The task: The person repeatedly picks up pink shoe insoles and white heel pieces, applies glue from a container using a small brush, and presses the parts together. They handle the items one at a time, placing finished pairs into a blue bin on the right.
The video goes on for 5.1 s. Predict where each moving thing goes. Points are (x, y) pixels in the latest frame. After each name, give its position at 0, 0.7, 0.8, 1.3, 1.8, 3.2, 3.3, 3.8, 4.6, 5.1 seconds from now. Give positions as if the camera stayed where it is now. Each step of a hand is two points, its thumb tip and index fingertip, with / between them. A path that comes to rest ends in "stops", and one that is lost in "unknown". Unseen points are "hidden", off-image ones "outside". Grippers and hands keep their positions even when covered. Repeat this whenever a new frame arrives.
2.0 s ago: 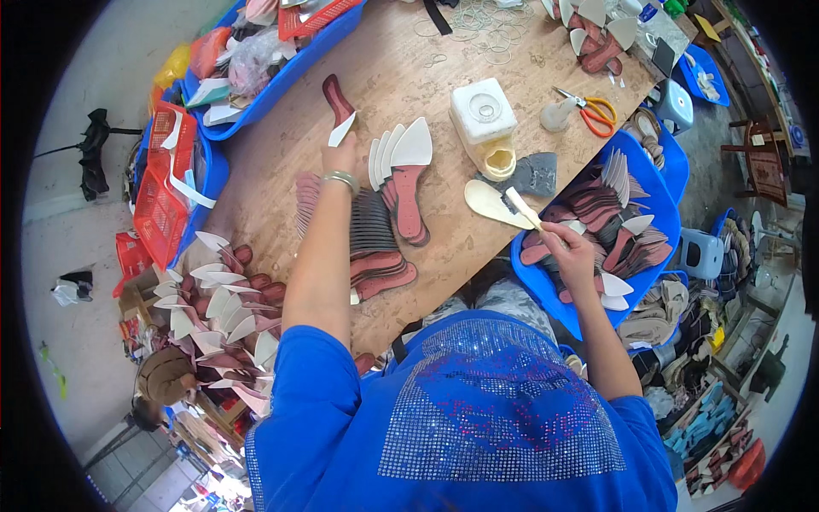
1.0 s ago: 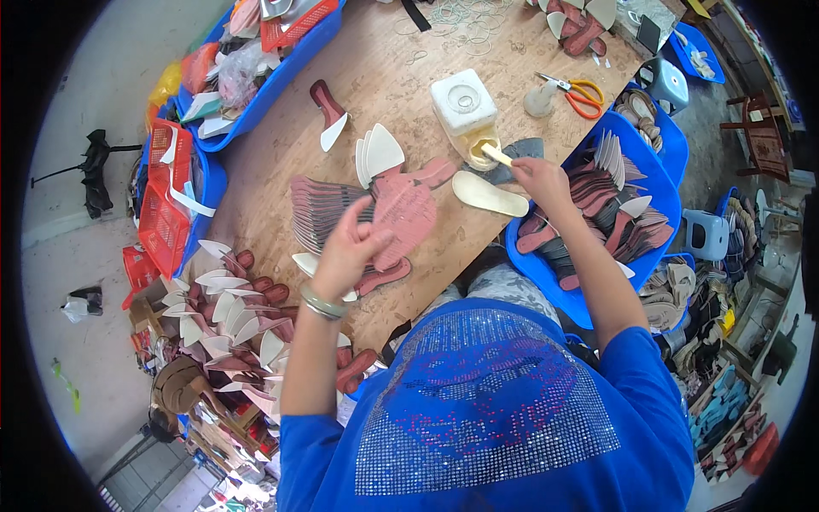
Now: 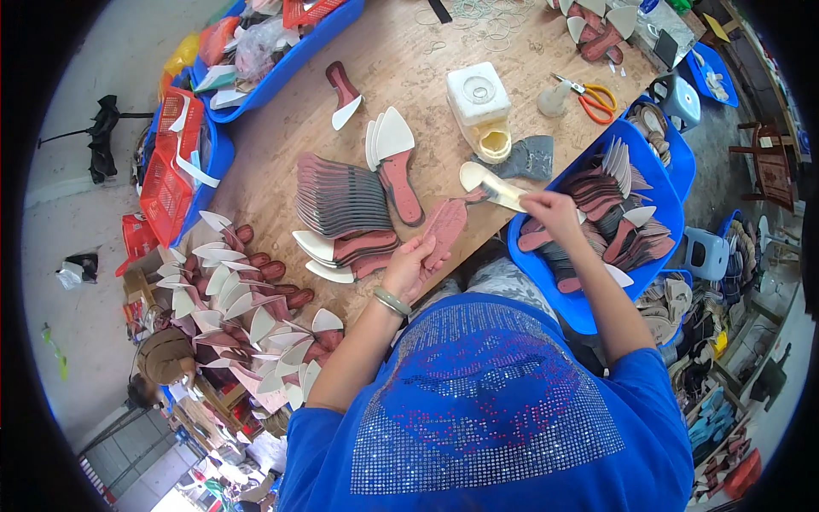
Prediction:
small cream-handled glue brush: (504, 192) (511, 196) (508, 192) (465, 201) (495, 186) (488, 225) (494, 213) (498, 173) (461, 217) (468, 214)
pink insole with white toe piece: (447, 224) (441, 222) (439, 220) (441, 220) (439, 217) (459, 214) stops
left hand: (430, 238)/(439, 234) (417, 235)/(423, 233) (415, 232)/(419, 227) (419, 234)/(418, 229) (416, 235)/(408, 222) (429, 235)/(431, 244) (429, 235)/(430, 244) (428, 238)/(429, 246) (434, 241)/(437, 248) (434, 239)/(436, 249)
right hand: (527, 205)/(524, 200) (522, 206)/(523, 204) (520, 200)/(521, 199) (485, 215)/(486, 214) (510, 196)/(509, 194) (508, 236)/(507, 230) (514, 225)/(514, 221) (511, 181)/(512, 180) (481, 223)/(483, 221) (489, 218)/(491, 217)

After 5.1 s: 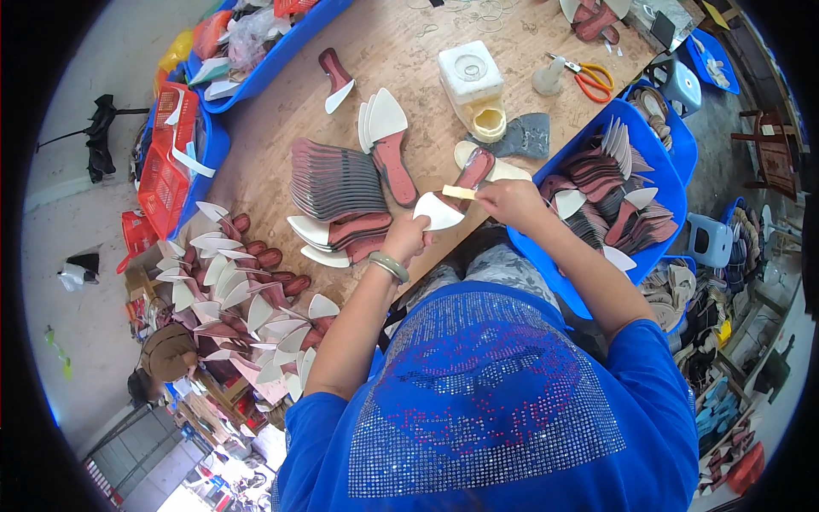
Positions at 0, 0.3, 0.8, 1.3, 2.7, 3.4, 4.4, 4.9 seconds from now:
small cream-handled glue brush: (463, 193) (494, 156) (481, 211) (424, 199) (494, 139) (520, 156) (521, 164) (498, 153)
pink insole with white toe piece: (456, 196) (455, 196) (454, 194) (441, 193) (336, 72) (336, 72) (338, 65) (344, 90)
pink insole with white toe piece: (389, 147) (389, 147) (389, 147) (389, 147) (389, 147) (393, 149) (400, 179) (400, 179)
left hand: (429, 219)/(431, 230) (429, 218)/(430, 228) (427, 217)/(428, 225) (419, 223)/(422, 232) (400, 110)/(390, 96) (395, 104)/(389, 95) (332, 101)/(338, 95) (338, 114)/(345, 117)
right hand: (485, 197)/(488, 196) (509, 163)/(511, 162) (501, 221)/(500, 217) (450, 207)/(449, 199) (514, 156)/(512, 150) (539, 179)/(537, 172) (540, 184)/(538, 176) (518, 173)/(517, 168)

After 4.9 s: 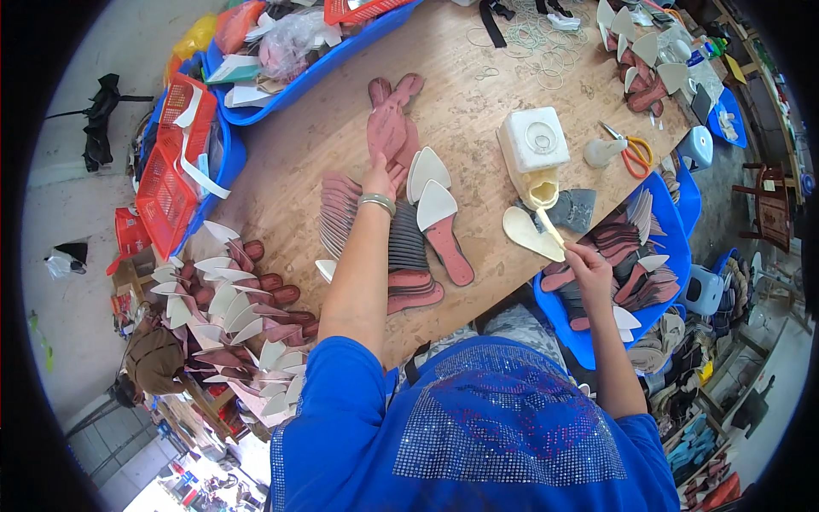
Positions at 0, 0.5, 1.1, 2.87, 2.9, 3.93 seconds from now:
small cream-handled glue brush: (552, 229) (562, 230) (567, 208) (540, 243) (539, 237) (486, 271)
pink insole with white toe piece: (442, 232) (441, 226) (446, 253) (486, 265) stops
left hand: (381, 149)/(386, 151) (428, 192)/(412, 185) (456, 237)/(458, 241) (462, 308)/(473, 298) stops
right hand: (569, 254)/(567, 246) (578, 257)/(576, 249) (582, 227)/(583, 219) (555, 250)/(554, 246) (556, 244)/(555, 241) (508, 279)/(506, 275)

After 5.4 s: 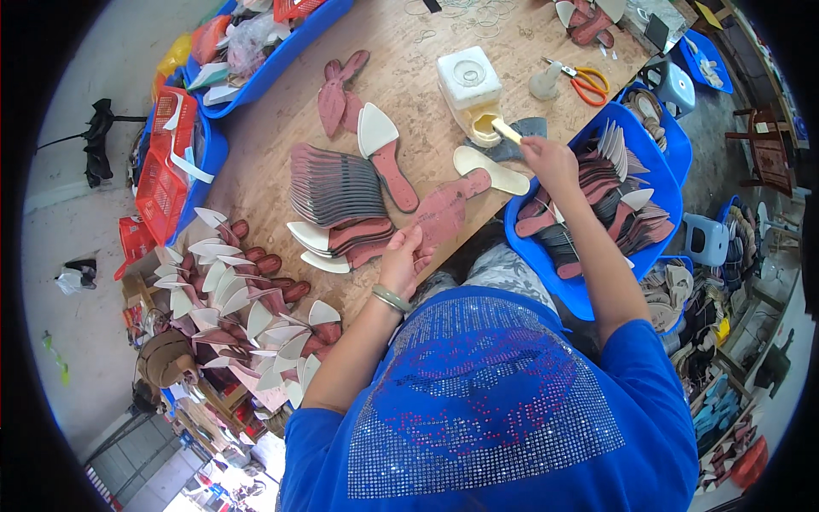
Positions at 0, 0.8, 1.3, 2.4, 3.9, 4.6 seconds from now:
small cream-handled glue brush: (509, 133) (491, 125) (488, 191) (473, 168) (452, 183) (492, 164)
pink insole with white toe piece: (444, 209) (443, 203) (435, 201) (434, 202) (346, 132) (340, 93)
left hand: (415, 227)/(418, 229) (426, 229)/(430, 224) (419, 223)/(424, 222) (413, 220)/(410, 208) (345, 171)/(347, 166) (374, 117)/(357, 115)
right hand: (524, 147)/(526, 143) (505, 129)/(508, 133) (512, 202)/(508, 198) (491, 177)/(490, 173) (483, 209)/(477, 198) (517, 191)/(513, 180)

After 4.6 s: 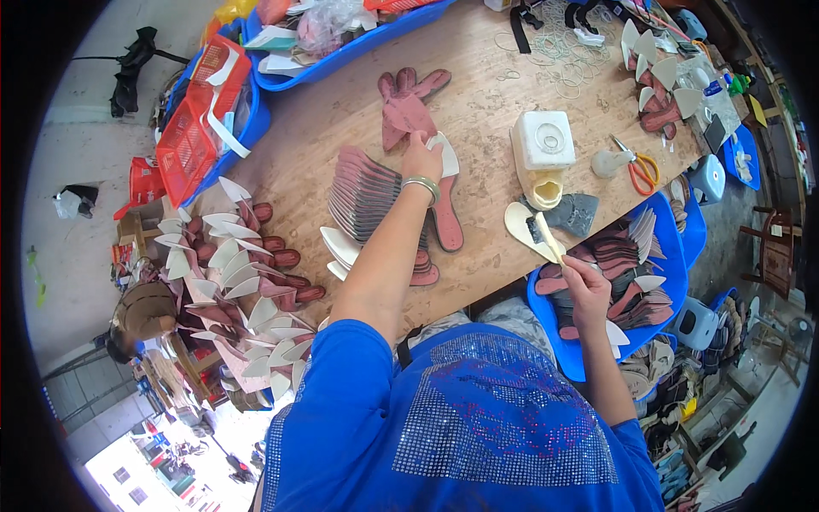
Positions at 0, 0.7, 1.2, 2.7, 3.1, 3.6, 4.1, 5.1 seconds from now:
small cream-handled glue brush: (550, 239) (556, 242) (577, 223) (557, 237) (522, 258) (545, 238) (523, 234) (542, 250)
pink insole with white toe piece: (443, 188) (443, 194) (442, 225) (486, 257) (481, 257) (473, 250) (478, 250) (482, 244)
left hand: (439, 145)/(421, 135) (447, 150)/(444, 140) (457, 213)/(454, 212) (475, 282)/(475, 268) (469, 280)/(471, 272) (452, 271)/(455, 265) (454, 267)/(453, 255) (464, 269)/(455, 244)
right hand: (565, 272)/(563, 259) (572, 273)/(570, 261) (591, 242)/(591, 233) (570, 256)/(569, 249) (541, 278)/(539, 270) (554, 252)/(554, 247) (540, 250)/(539, 245) (563, 258)/(560, 252)

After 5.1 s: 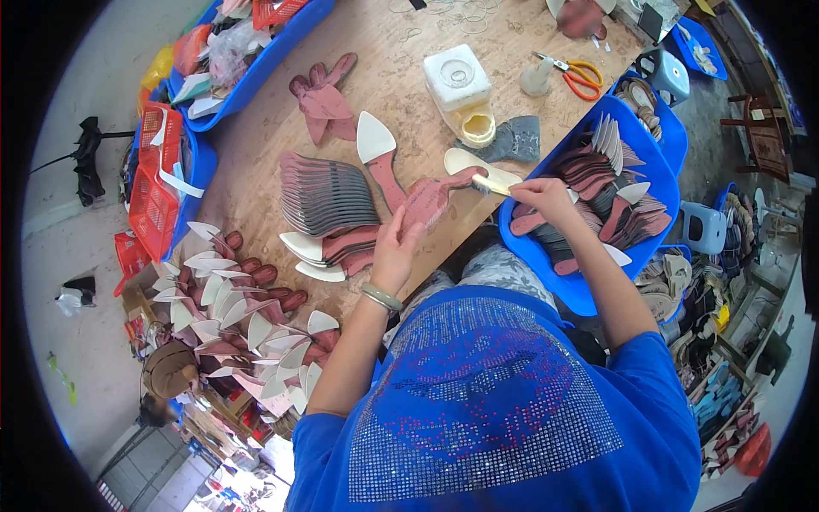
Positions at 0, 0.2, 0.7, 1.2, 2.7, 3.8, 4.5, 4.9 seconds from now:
small cream-handled glue brush: (494, 187) (501, 138) (487, 129) (501, 160) (438, 208) (475, 217) (456, 239) (442, 197)
pink insole with white toe piece: (429, 200) (441, 195) (444, 199) (447, 205) (445, 207) (440, 209) (434, 212) (360, 157)
left hand: (415, 229)/(400, 207) (429, 231)/(417, 227) (414, 218)/(423, 227) (414, 233)/(417, 223) (416, 234)/(422, 227) (408, 235)/(415, 225) (404, 239)/(410, 229) (336, 199)/(334, 186)
right hand: (517, 188)/(514, 184) (519, 152)/(518, 150) (503, 135)/(504, 135) (523, 172)/(521, 166) (458, 215)/(458, 210) (501, 218)/(499, 212) (482, 240)/(479, 239) (471, 211)/(464, 206)

